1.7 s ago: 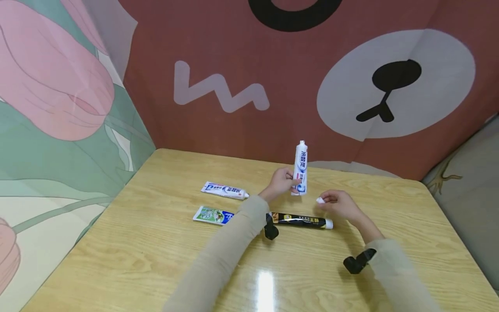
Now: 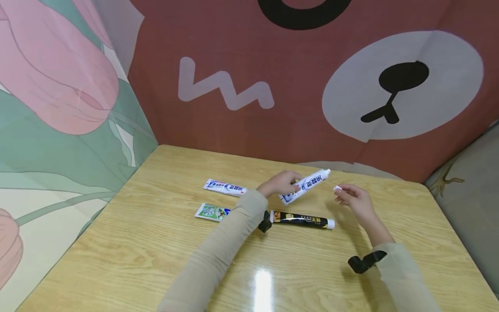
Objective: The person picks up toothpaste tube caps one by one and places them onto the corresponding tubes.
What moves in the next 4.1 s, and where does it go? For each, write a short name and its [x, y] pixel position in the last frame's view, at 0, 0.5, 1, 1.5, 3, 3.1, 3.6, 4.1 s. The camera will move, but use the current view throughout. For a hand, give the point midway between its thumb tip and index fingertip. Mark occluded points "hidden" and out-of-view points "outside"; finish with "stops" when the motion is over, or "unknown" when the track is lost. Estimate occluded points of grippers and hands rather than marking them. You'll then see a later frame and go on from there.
small white toothpaste cap: [338, 189] [337, 187] [334, 189] [335, 191] [331, 194] [333, 192] [333, 193] [329, 195]

